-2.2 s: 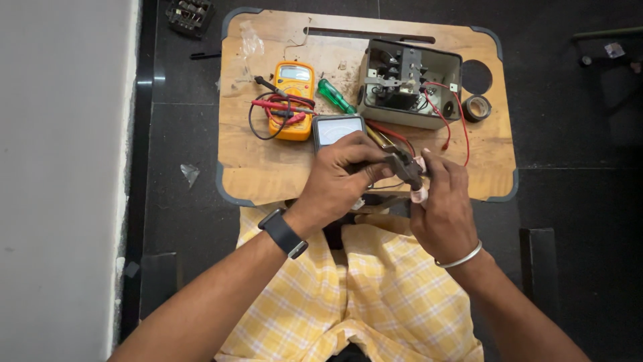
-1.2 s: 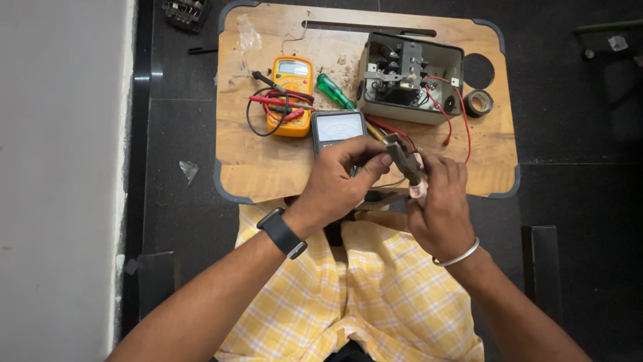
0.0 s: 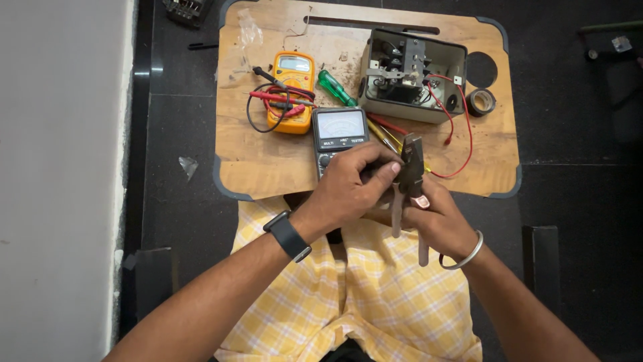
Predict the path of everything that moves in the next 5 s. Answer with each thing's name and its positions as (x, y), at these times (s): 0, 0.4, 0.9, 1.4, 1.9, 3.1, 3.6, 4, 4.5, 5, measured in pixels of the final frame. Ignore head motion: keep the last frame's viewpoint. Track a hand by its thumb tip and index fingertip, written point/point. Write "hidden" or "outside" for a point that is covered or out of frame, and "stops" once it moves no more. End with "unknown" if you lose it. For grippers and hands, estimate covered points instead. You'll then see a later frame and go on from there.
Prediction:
pliers with pale pink handles: (412, 196) (414, 196) (415, 201) (441, 175) (442, 182) (525, 189) (545, 197) (563, 145) (482, 157) (449, 165)
left hand: (396, 167)/(397, 163) (396, 167)/(395, 162) (396, 169)/(396, 164) (416, 140)/(387, 139) (406, 76)/(415, 75) (353, 53)/(357, 58) (352, 49)/(375, 74) (362, 49)/(384, 79) (362, 64)/(385, 84) (377, 71)/(405, 93)
right hand: (403, 213)/(397, 195) (403, 214)/(398, 193) (400, 208)/(397, 190) (470, 121)/(452, 126) (471, 109)/(468, 112) (574, 118)/(573, 135) (552, 177)/(546, 172) (557, 166)/(525, 136) (475, 199)/(457, 149) (434, 190)/(452, 148)

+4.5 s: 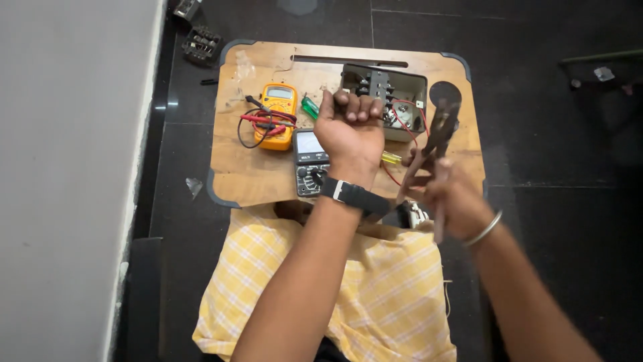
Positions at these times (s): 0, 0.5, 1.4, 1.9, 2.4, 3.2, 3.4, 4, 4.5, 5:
pliers with pale pink handles: (430, 161) (408, 172) (420, 156) (420, 157) (420, 157) (412, 169) (424, 166) (427, 177) (408, 191) (448, 176)
thin black wire: hidden hidden hidden hidden hidden hidden (401, 154) (376, 171) hidden hidden
left hand: (325, 90)/(341, 104) (334, 94)/(354, 109) (350, 99)/(367, 118) (354, 98)/(369, 118) (351, 100)/(366, 120) (351, 106)/(366, 120) (368, 104)/(385, 111) (376, 123)/(384, 143) (357, 120)/(369, 131) (321, 108)/(325, 110)
right hand: (427, 197)/(411, 156) (397, 193)/(410, 157) (421, 173)/(439, 139) (420, 168)/(440, 141) (420, 168)/(441, 139) (401, 167)/(418, 153) (408, 164)/(407, 148) (453, 135)/(430, 130) (415, 150)/(412, 143) (465, 122)/(461, 128)

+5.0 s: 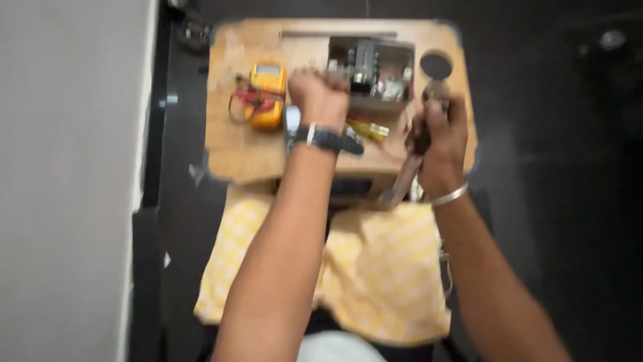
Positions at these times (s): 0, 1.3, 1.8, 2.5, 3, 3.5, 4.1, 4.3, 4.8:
pliers with pale pink handles: (417, 153) (489, 135) (453, 151) (427, 151) (427, 148) stops
thin black wire: hidden hidden hidden (342, 140) (334, 168) (325, 204) (306, 153) (309, 149) (319, 147)
left hand: (307, 99)/(311, 101) (309, 101)/(319, 113) (308, 102)/(320, 116) (305, 128)/(327, 125) (290, 167)/(312, 162) (299, 202)/(320, 199) (301, 154)/(300, 144) (306, 153)/(308, 156) (311, 151)/(310, 150)
right hand: (431, 102)/(430, 108) (476, 151)/(466, 133) (440, 164)/(453, 164) (410, 154)/(446, 149) (359, 170)/(358, 146) (344, 217)/(338, 189) (313, 159)/(311, 152) (310, 154)/(310, 144) (324, 142)/(324, 140)

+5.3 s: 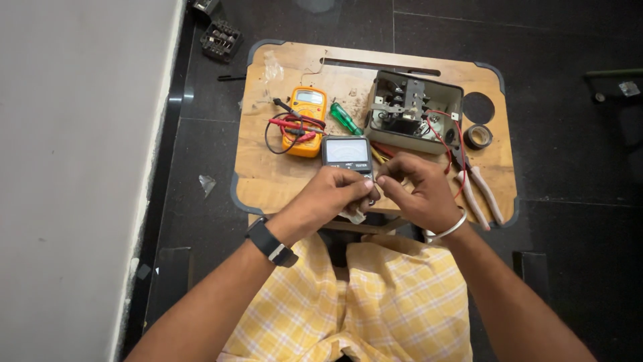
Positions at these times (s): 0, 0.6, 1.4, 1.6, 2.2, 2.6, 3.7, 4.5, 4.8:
thin black wire: (375, 181) (374, 180) (374, 173) (380, 179) (375, 178) (377, 183) (376, 184) (373, 179) (380, 195)
left hand: (368, 182)/(374, 196) (371, 196)/(369, 194) (363, 197)/(358, 191) (362, 197)/(354, 190) (364, 198)/(357, 190) (362, 198)/(354, 189) (362, 196)/(354, 189) (357, 201)/(358, 195) (349, 189)/(341, 191)
right hand: (381, 180)/(383, 177) (384, 179)/(383, 180) (382, 178)/(393, 187) (407, 166)/(411, 194) (381, 184)/(392, 189) (409, 161)/(414, 178) (387, 189)/(391, 164) (385, 162)/(396, 190) (391, 142)/(393, 152)

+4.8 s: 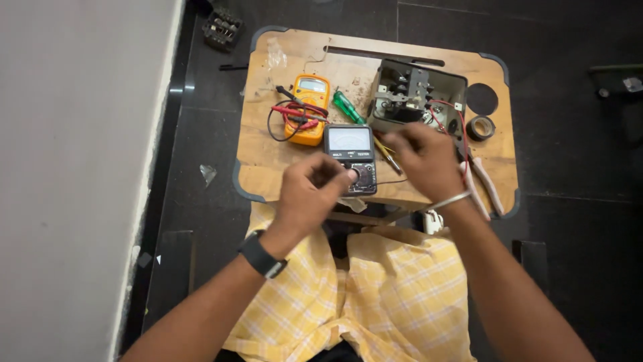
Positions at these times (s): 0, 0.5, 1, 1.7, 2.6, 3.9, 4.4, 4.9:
thin black wire: (382, 182) (342, 165) (370, 157) stops
small black plug connector: hidden (356, 160) (388, 151) (384, 157) (384, 156) (381, 156) stops
left hand: (352, 176)/(343, 178) (351, 169)/(346, 168) (362, 152)/(360, 153) (374, 157)/(373, 149) (372, 158)/(371, 150) (371, 160)/(370, 152) (370, 158)/(367, 152) (371, 160)/(370, 159)
right hand: (394, 131)/(395, 141) (353, 166)/(356, 156) (400, 155)/(391, 140) (393, 158)/(384, 147) (393, 160)/(387, 147) (393, 158)/(385, 148) (389, 158)/(385, 150) (388, 159)/(387, 151)

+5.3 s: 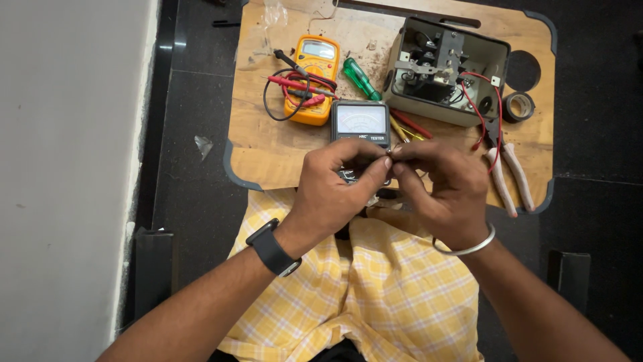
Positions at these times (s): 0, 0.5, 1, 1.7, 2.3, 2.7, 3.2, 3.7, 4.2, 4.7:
thin black wire: (387, 155) (389, 158) (391, 159) (392, 152) (400, 155) (397, 153) (396, 157) (404, 163) (405, 163) (409, 162)
small black plug connector: (393, 154) (395, 159) (396, 158) (399, 157) (409, 156) (404, 153) (404, 155) (411, 165) stops
left hand: (386, 163)/(387, 159) (386, 167)/(385, 158) (389, 166)/(388, 152) (389, 156)/(386, 147) (390, 165)/(393, 149) (392, 163)/(392, 151) (394, 166)/(392, 158) (401, 174)/(400, 164) (402, 175)/(401, 162) (406, 172)/(405, 161)
right hand: (400, 166)/(402, 151) (402, 165)/(404, 148) (403, 164)/(403, 152) (416, 158)/(402, 150) (426, 157)/(403, 150) (413, 159)/(408, 143) (411, 161)/(415, 149) (419, 169)/(422, 160) (417, 173)/(427, 172) (425, 171)/(430, 169)

